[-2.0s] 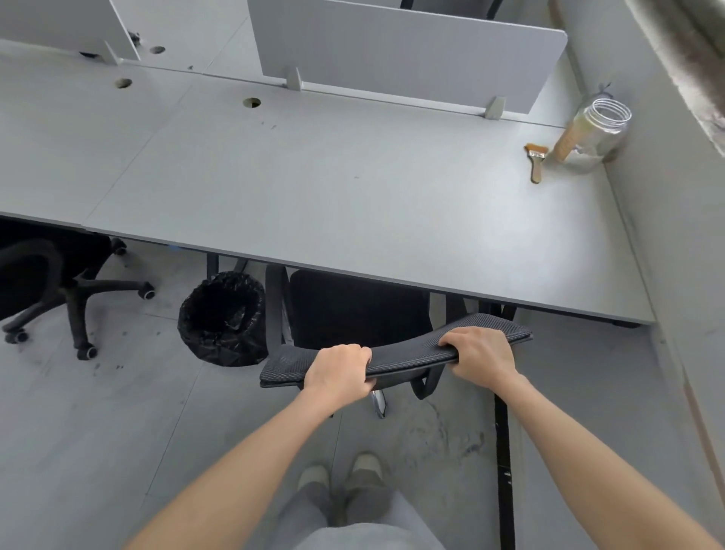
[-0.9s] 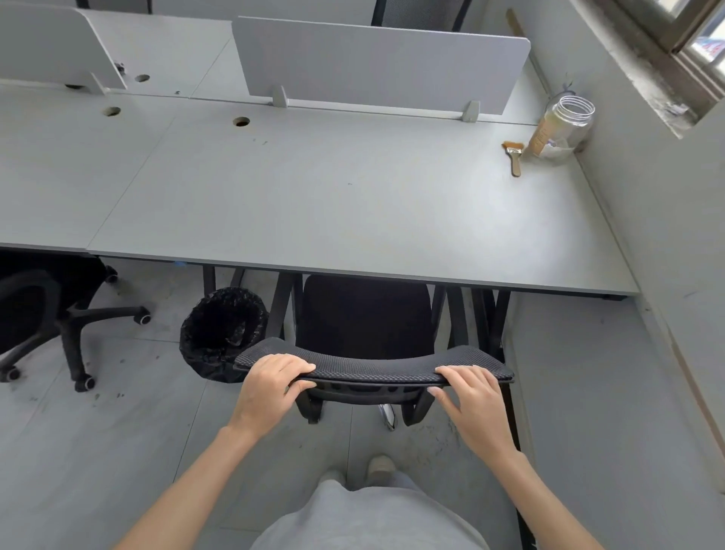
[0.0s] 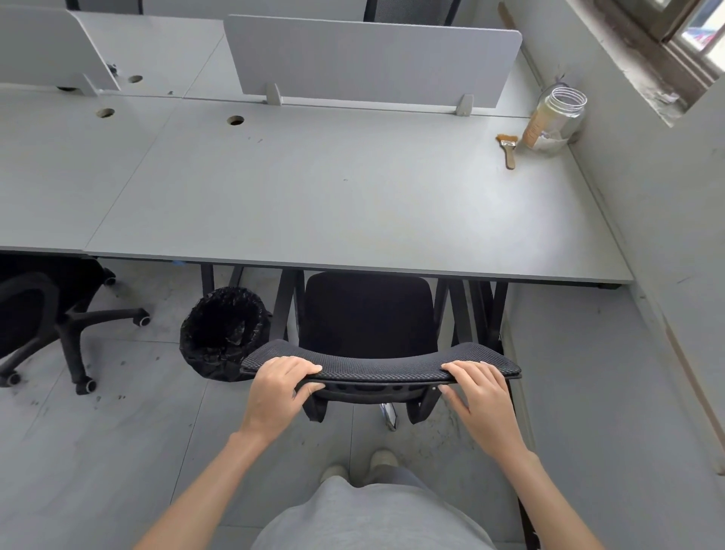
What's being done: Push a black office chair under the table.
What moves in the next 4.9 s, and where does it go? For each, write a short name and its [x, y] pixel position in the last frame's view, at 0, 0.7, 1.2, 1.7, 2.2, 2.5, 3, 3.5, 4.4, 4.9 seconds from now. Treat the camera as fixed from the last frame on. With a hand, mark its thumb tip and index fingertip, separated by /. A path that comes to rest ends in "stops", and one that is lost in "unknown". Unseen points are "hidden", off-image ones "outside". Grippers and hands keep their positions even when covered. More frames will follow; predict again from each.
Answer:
black mesh office chair with chrome base: [372, 347] outside stops
black office chair with black base: [41, 302] [41, 302] [41, 302] [41, 302] [41, 302] [41, 302] [41, 302] outside outside outside
left hand: [323, 373]/[317, 368] [250, 434]/[258, 419] outside outside outside outside outside outside outside outside
right hand: [443, 377]/[446, 369] [333, 431]/[316, 413] [157, 513]/[132, 523] outside outside outside outside outside outside outside

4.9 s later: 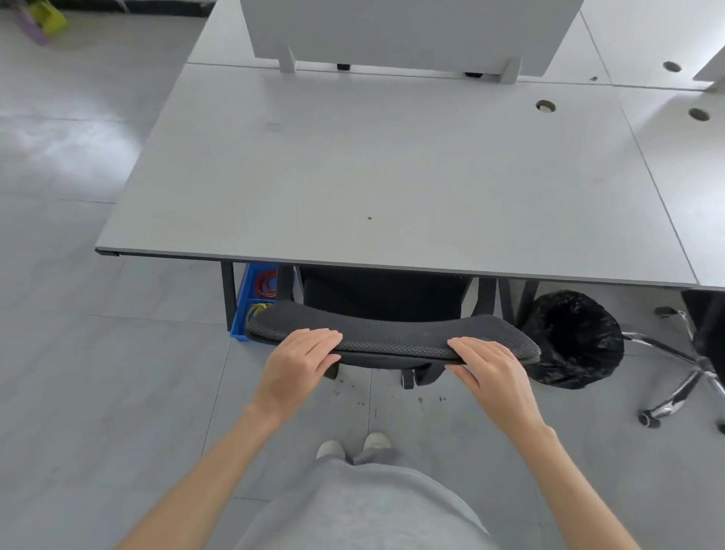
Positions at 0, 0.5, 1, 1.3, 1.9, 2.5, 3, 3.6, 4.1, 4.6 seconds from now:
left hand: [342, 348]/[337, 339] [337, 358]/[334, 351] [327, 370]/[332, 347] [227, 421]/[233, 400] outside outside outside outside outside outside
right hand: [450, 360]/[455, 345] [449, 375]/[453, 358] [446, 374]/[446, 357] [332, 402]/[317, 381] [176, 437]/[150, 438] outside outside [29, 19]/[20, 9] outside outside

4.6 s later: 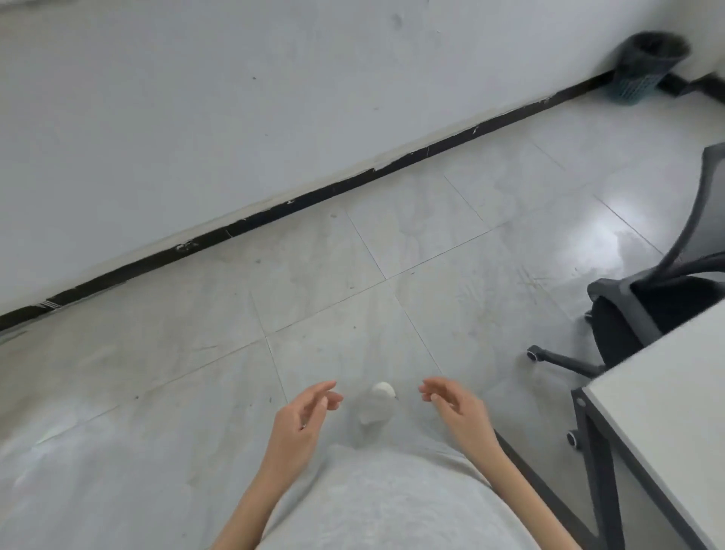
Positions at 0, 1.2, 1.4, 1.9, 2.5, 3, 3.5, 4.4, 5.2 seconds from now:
black mesh office chair with speckled seat: [663, 301] [663, 301] [663, 301] [684, 312] [655, 330] [635, 343] [632, 343] [631, 340] [637, 357]
left hand: [324, 400]/[339, 386] [558, 70]/[571, 66] [590, 70]/[606, 67] outside outside outside outside outside outside
right hand: [434, 399]/[422, 385] [590, 139]/[595, 123] [682, 89]/[688, 73] outside [724, 158]/outside [698, 184]/[722, 187] [699, 179]/[710, 184] outside/[704, 172] outside

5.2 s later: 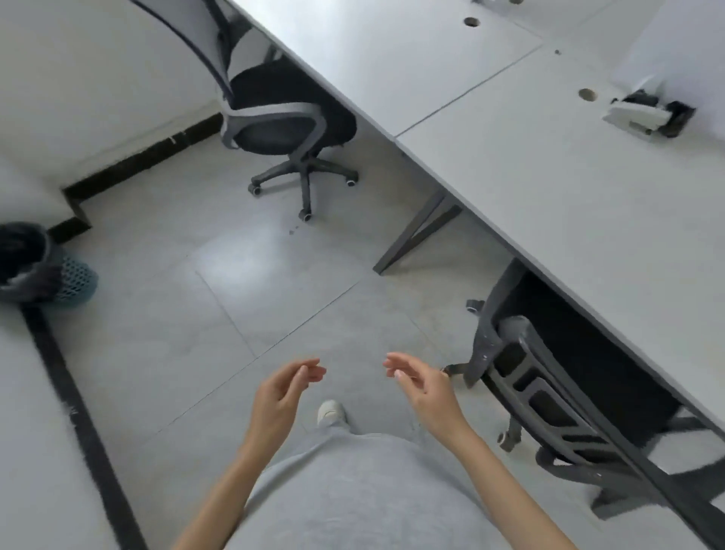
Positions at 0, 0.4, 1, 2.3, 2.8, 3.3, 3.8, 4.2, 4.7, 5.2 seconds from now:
black office chair with grey mesh back: [278, 108] [278, 108] [278, 108] [278, 108] [267, 114] [268, 121] [287, 122] [292, 118] [264, 124] [241, 129]
left hand: [304, 370]/[320, 364] [169, 291]/[182, 279] [85, 186]/[92, 176] outside outside outside outside outside [101, 2]/outside outside
right hand: [395, 375]/[381, 360] [312, 309]/[298, 300] [141, 110]/[129, 111] outside outside outside outside/[192, 9] [205, 18]/[217, 21] [151, 52]/[156, 47] [106, 43]/[118, 44]

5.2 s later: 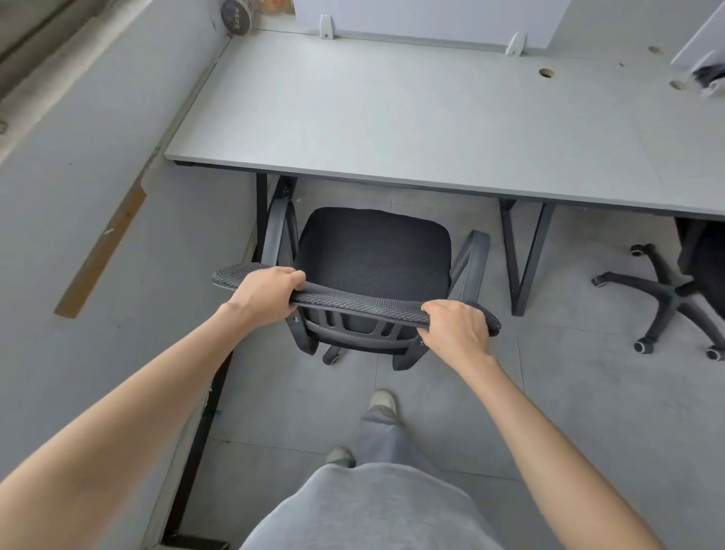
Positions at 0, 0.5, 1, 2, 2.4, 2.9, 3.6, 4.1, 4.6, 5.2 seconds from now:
black office chair with grey mesh back: [368, 289] [379, 285] [376, 313] [402, 254] [400, 251] [398, 251] [391, 250] [444, 249] stops
left hand: [291, 297]/[294, 287] [341, 307]/[338, 297] [284, 321]/[290, 322] [348, 217]/[351, 221] [351, 188]/[354, 194] [356, 182]/[357, 186] [437, 170]/[443, 166] [474, 245]/[491, 248] [695, 338]/[722, 351] outside
right hand: [420, 321]/[425, 311] [498, 310]/[469, 297] [461, 395]/[441, 375] [492, 245]/[473, 221] [486, 222]/[472, 201] [489, 210]/[477, 192] [484, 182]/[480, 178] [511, 334]/[523, 317] [685, 444]/[708, 438] outside

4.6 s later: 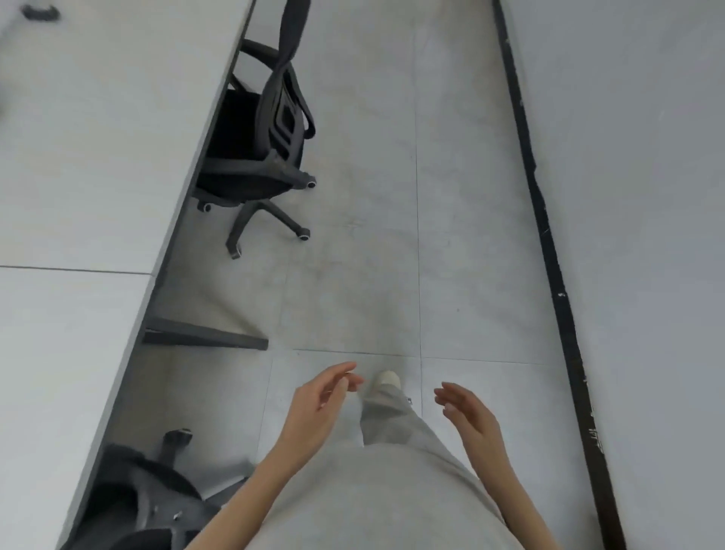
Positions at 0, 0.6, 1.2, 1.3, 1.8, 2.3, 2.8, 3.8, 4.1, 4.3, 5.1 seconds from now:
black mesh office chair with speckled seat: [258, 142] [258, 142] [258, 142] [258, 142] [270, 144] [275, 139] [283, 129] [300, 143] [284, 153] [285, 158] [311, 161]
left hand: [343, 381]/[359, 367] [363, 164]/[376, 152] [372, 42]/[380, 30] [360, 49]/[367, 36] [312, 30]/[297, 22] [321, 46]/[313, 37] [328, 48]/[321, 40] [359, 41]/[362, 36] [353, 51]/[344, 36] [345, 60]/[344, 57] [367, 70]/[370, 78]
right hand: [445, 409]/[439, 389] [457, 169]/[452, 155] [430, 40]/[423, 35] [408, 9]/[401, 8] [319, 8]/[302, 3] outside outside outside/[329, 1] outside/[304, 5] [327, 8]/[320, 16] [380, 21]/[368, 30]

